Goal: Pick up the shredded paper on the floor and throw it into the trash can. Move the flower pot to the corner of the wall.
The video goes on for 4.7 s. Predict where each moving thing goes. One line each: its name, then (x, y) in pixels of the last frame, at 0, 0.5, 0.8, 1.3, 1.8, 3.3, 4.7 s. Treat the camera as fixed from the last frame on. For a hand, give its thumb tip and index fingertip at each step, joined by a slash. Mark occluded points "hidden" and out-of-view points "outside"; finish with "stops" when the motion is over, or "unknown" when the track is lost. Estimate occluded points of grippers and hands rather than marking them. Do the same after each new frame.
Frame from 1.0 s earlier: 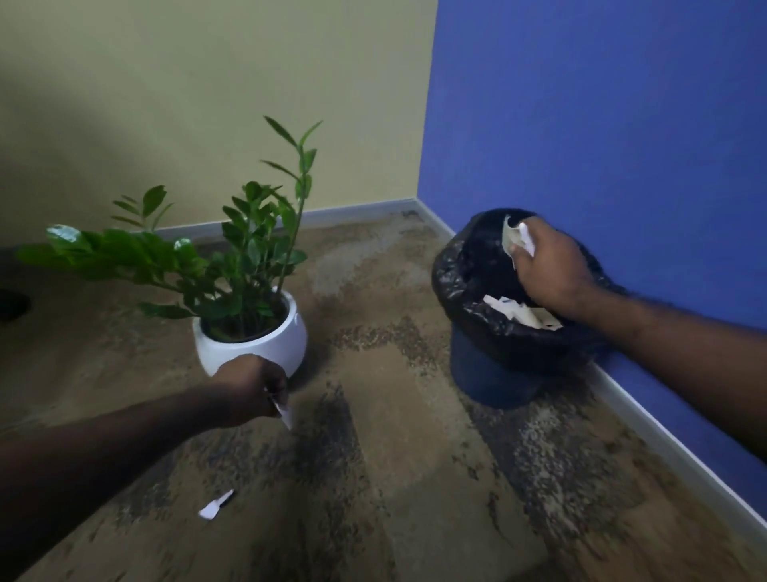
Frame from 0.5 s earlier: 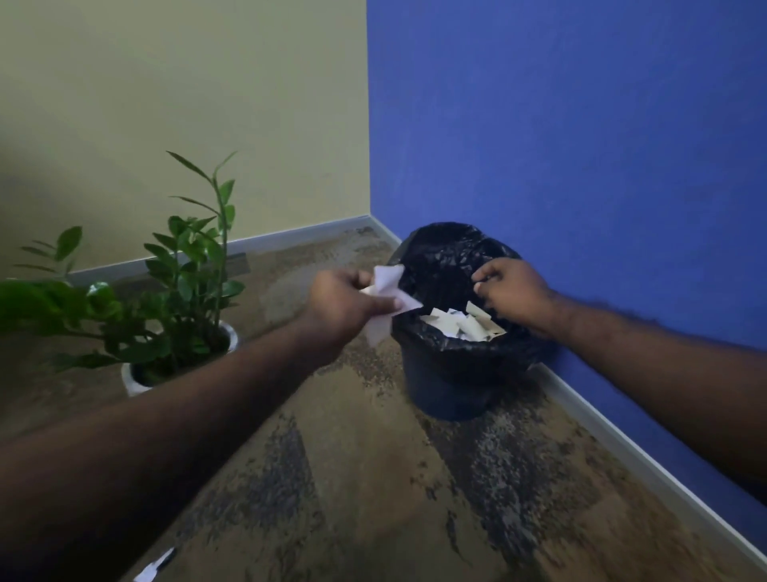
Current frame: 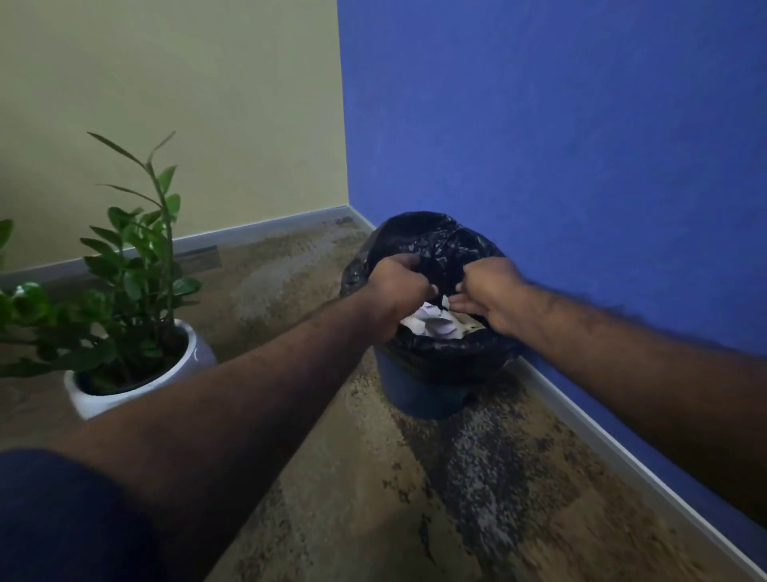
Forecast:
narrow white paper scrap: outside outside outside (101, 575) (124, 479) (339, 299) hidden
square cream paper scrap: hidden (142, 467) (142, 467) (142, 467) (140, 465) (351, 286) hidden
left hand: (437, 290)/(428, 263) (246, 368)/(248, 365) (104, 543)/(104, 538) (108, 563)/outside (134, 474)/(121, 484) (343, 316)/(346, 295) (91, 393)/(64, 401)
right hand: (471, 287)/(463, 279) (348, 302)/(346, 303) (268, 392)/(265, 396) (181, 477)/(179, 479) (149, 491)/(138, 462) (346, 295)/(328, 280) (186, 365)/(205, 358)

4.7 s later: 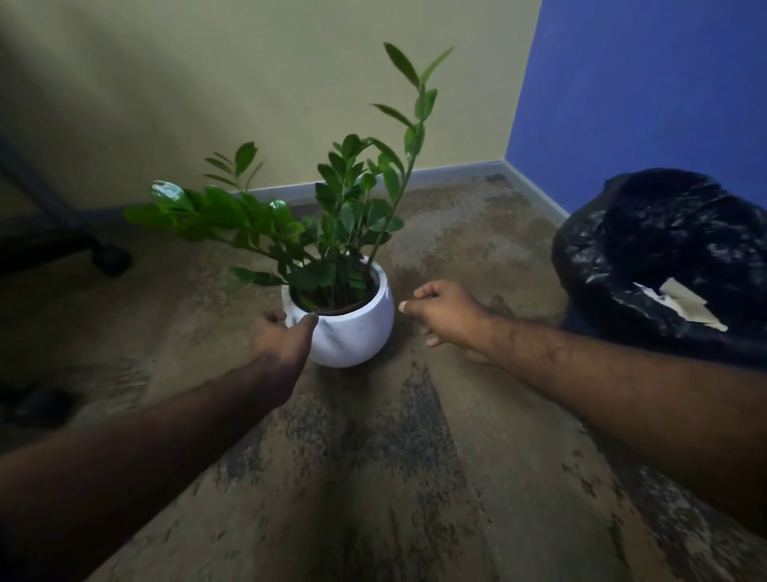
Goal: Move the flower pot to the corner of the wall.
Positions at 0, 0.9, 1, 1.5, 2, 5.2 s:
potted plant in white pot: (339, 316) (344, 330) (351, 330) (391, 167) hidden (479, 148)
left hand: (315, 311)/(289, 313) (330, 327)/(331, 319) (333, 332)/(334, 326) (333, 162)/(308, 173) unknown
right hand: (400, 302)/(413, 299) (363, 322)/(376, 309) (373, 323)/(383, 306) (471, 131)/(475, 146) unknown

